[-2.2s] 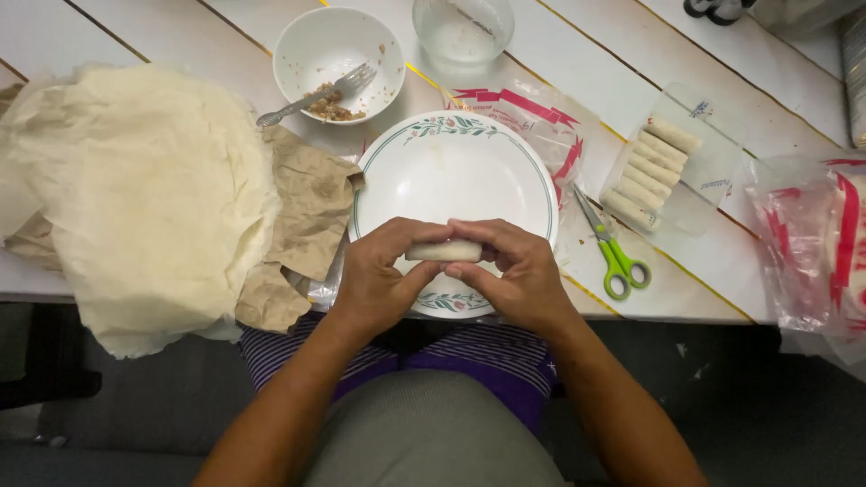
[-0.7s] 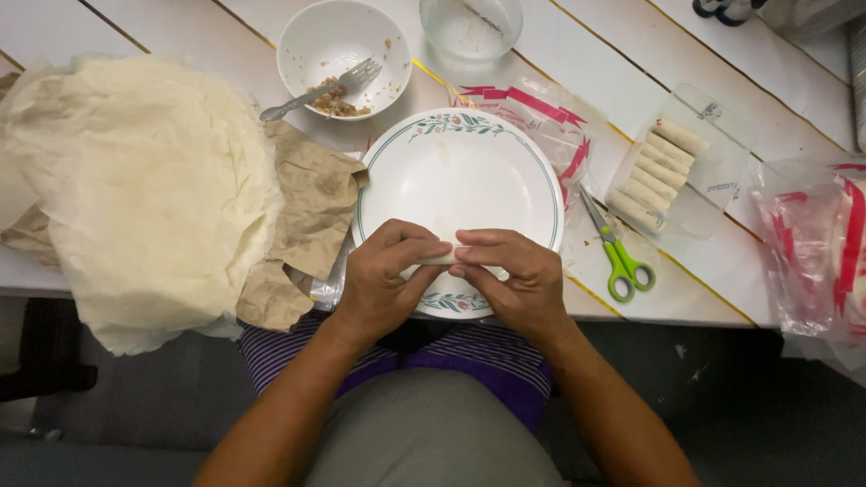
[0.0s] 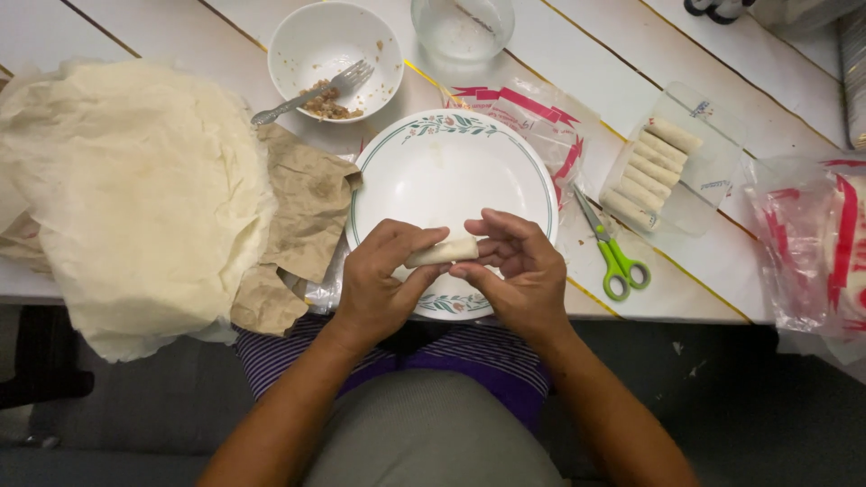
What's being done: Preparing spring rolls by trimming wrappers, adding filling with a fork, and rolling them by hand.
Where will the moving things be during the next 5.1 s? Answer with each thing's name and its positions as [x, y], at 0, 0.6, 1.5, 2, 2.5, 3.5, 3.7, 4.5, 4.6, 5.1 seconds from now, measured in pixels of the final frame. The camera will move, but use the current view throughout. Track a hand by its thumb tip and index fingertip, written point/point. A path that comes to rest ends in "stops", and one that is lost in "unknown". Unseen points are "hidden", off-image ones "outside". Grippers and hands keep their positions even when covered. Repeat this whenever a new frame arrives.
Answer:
hand-rolled spring roll: [441, 253] [448, 254] [448, 251] [448, 262] [440, 260] [446, 264] [464, 255] [449, 258] [448, 264] [451, 267]
left hand: [443, 260]/[444, 229] [454, 270]/[454, 239] [449, 263]/[457, 237] [445, 263]/[459, 253] [447, 268]/[452, 243] [455, 308]/[442, 220] [449, 312]/[439, 225] [448, 273]/[442, 241] [445, 274]/[444, 249] [456, 271]/[454, 247]
right hand: [456, 271]/[486, 213] [465, 264]/[480, 243] [464, 266]/[478, 248] [455, 277]/[476, 227] [449, 278]/[467, 227] [450, 282]/[457, 249] [467, 273]/[473, 242] [447, 276]/[455, 248] [450, 279]/[453, 251] [462, 284]/[479, 231]

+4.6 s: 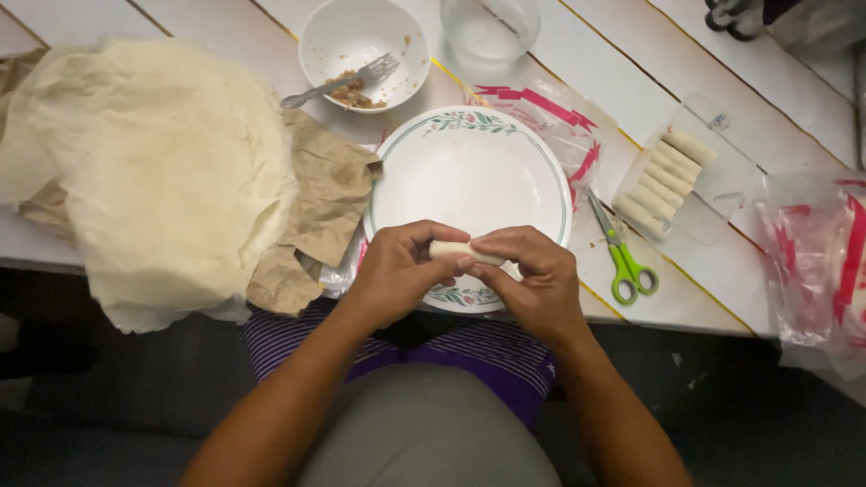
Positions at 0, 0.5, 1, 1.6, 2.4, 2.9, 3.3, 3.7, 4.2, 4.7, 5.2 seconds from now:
hand-rolled spring roll: [467, 253] [469, 256] [469, 251] [473, 256] [464, 243] [457, 237] [455, 242] [459, 244] [476, 244] [478, 246] [472, 253]
green-handled scissors: [620, 250] [620, 250] [620, 250] [620, 250] [620, 255] [625, 269] [640, 275] [660, 285] [541, 307] [514, 308] [506, 308]
left hand: [464, 263]/[463, 239] [474, 261]/[472, 238] [476, 255]/[475, 235] [478, 253]/[483, 247] [480, 243]/[481, 232] [471, 238]/[476, 227] [473, 246]/[478, 235] [474, 239]/[481, 237] [488, 240]/[496, 244] [484, 239]/[498, 242] [478, 250]/[488, 252]
right hand: [468, 268]/[473, 241] [479, 274]/[499, 223] [490, 276]/[523, 216] [500, 269]/[518, 231] [623, 288]/[635, 275] [635, 304]/[655, 294] [653, 311]/[666, 275] [666, 325]/[683, 292] [534, 363]/[536, 312] [511, 363]/[502, 312] [495, 363]/[496, 308]

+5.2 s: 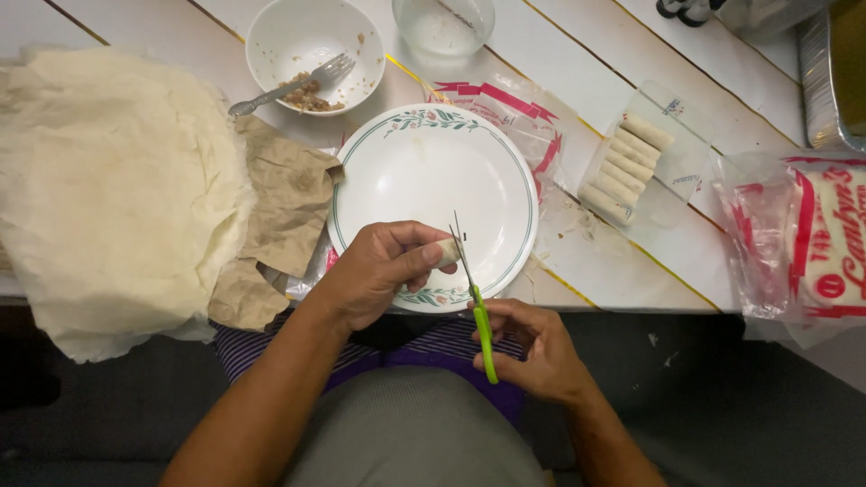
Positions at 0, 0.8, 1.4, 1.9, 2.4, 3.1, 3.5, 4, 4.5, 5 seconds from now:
hand-rolled spring roll: [440, 253] [438, 261] [445, 262] [438, 253] [443, 253] [441, 249] [441, 251] [432, 252] [427, 245] [418, 250]
green-handled scissors: [479, 306] [475, 306] [478, 303] [581, 276] [602, 253] [595, 248] stops
left hand: [446, 249]/[456, 251] [441, 260]/[452, 258] [445, 259]/[456, 260] [440, 248]/[451, 245] [446, 250]/[458, 251] [437, 243]/[450, 242] [438, 245]/[451, 247] [431, 245]/[442, 247] [428, 239]/[437, 237] [437, 249]/[441, 232]
right hand: [472, 361]/[469, 306] [468, 360]/[466, 308] [473, 352]/[467, 311] [586, 322]/[595, 291] [612, 289]/[628, 283] [453, 274]/[468, 244] [451, 259]/[460, 243] [442, 257]/[448, 246] [441, 254]/[450, 241] [442, 263]/[451, 220]

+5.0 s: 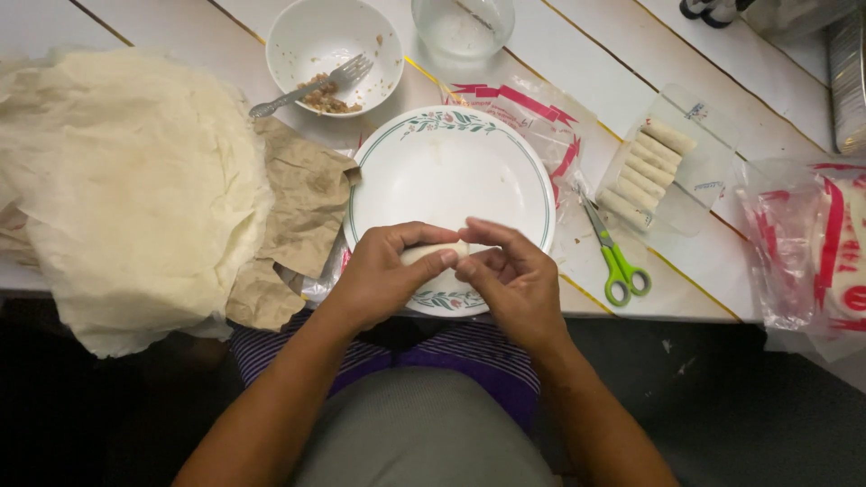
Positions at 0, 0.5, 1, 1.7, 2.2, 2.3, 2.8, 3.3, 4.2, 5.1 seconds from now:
hand-rolled spring roll: [436, 253] [438, 257] [447, 257] [461, 268] [688, 146] [689, 141] [663, 140] [658, 145] [665, 140] [663, 137]
left hand: [454, 252]/[458, 235] [444, 269]/[448, 245] [448, 275]/[448, 244] [458, 284]/[461, 245] [448, 275]/[441, 213] [447, 273]/[443, 213] [445, 268]/[443, 212] [443, 269]/[442, 218] [445, 271]/[446, 222] [446, 274]/[448, 226]
right hand: [459, 266]/[469, 223] [463, 265]/[467, 238] [465, 274]/[470, 242] [473, 280]/[472, 256] [696, 165]/[709, 153] [698, 153]/[712, 146] [670, 145]/[680, 141] [679, 141]/[689, 130] [683, 142]/[673, 134] [666, 154]/[676, 145]

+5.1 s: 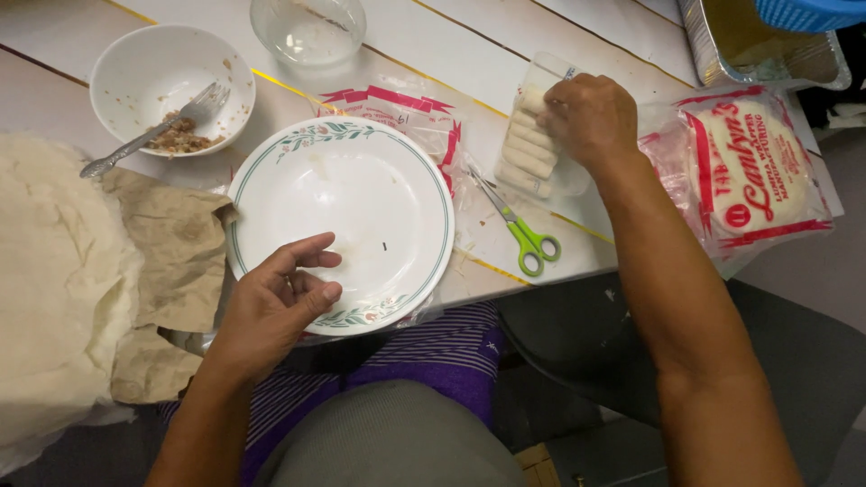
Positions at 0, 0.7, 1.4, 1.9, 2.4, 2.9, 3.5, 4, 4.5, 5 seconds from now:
hand-rolled spring roll: [536, 103] [549, 108] [540, 104] [531, 104] [506, 126] stops
small trimmed wrapper piece: hidden hidden hidden hidden hidden [6, 274] [6, 274] [6, 274] [1, 277] outside
left hand: [336, 290]/[332, 239] [334, 288]/[330, 238] [333, 287]/[329, 239] [318, 302]/[317, 252] [305, 353]/[312, 294] outside outside outside outside outside
right hand: [544, 119]/[550, 108] [595, 82]/[593, 64] [563, 111]/[548, 111] [546, 111]/[549, 91] [540, 111]/[551, 85] [393, 240]/[395, 216] [383, 240]/[386, 225] [384, 241]/[387, 225] [383, 243]/[386, 227] [363, 253]/[367, 229]

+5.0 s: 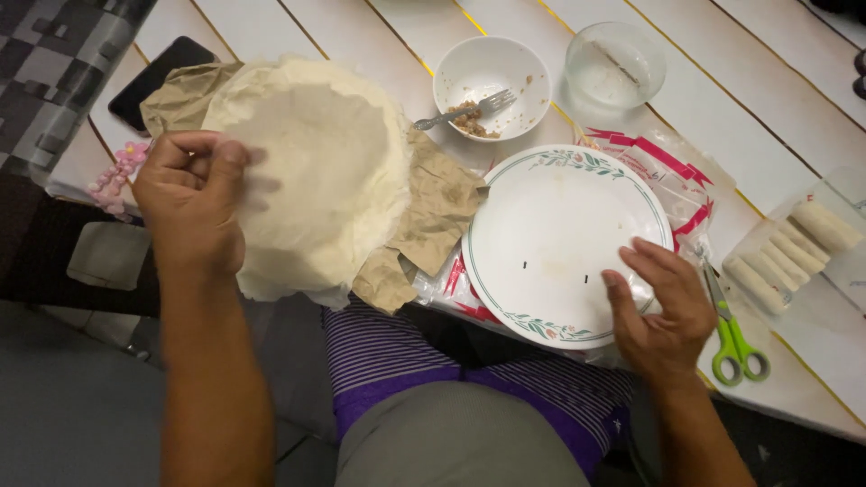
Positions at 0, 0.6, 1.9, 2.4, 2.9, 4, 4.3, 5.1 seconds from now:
small trimmed wrapper piece: [309, 162] [385, 251] [368, 130] [335, 44] stops
large round wrapper sheet: [318, 250] [318, 250] [318, 250] [318, 250] [318, 250] [318, 250] [300, 181] [264, 197]
left hand: [236, 142]/[231, 149] [367, 205]/[361, 194] [319, 82]/[307, 69] [219, 65]/[201, 50] [226, 230]/[213, 209] [298, 316]/[310, 303] [283, 294]/[297, 291] [242, 219]/[245, 189]
right hand: [607, 272]/[626, 253] [475, 319]/[482, 255] [509, 300]/[517, 262] [501, 301]/[512, 261] [491, 307]/[500, 266] [478, 311]/[488, 271] [477, 314]/[484, 272] [447, 315]/[471, 258]

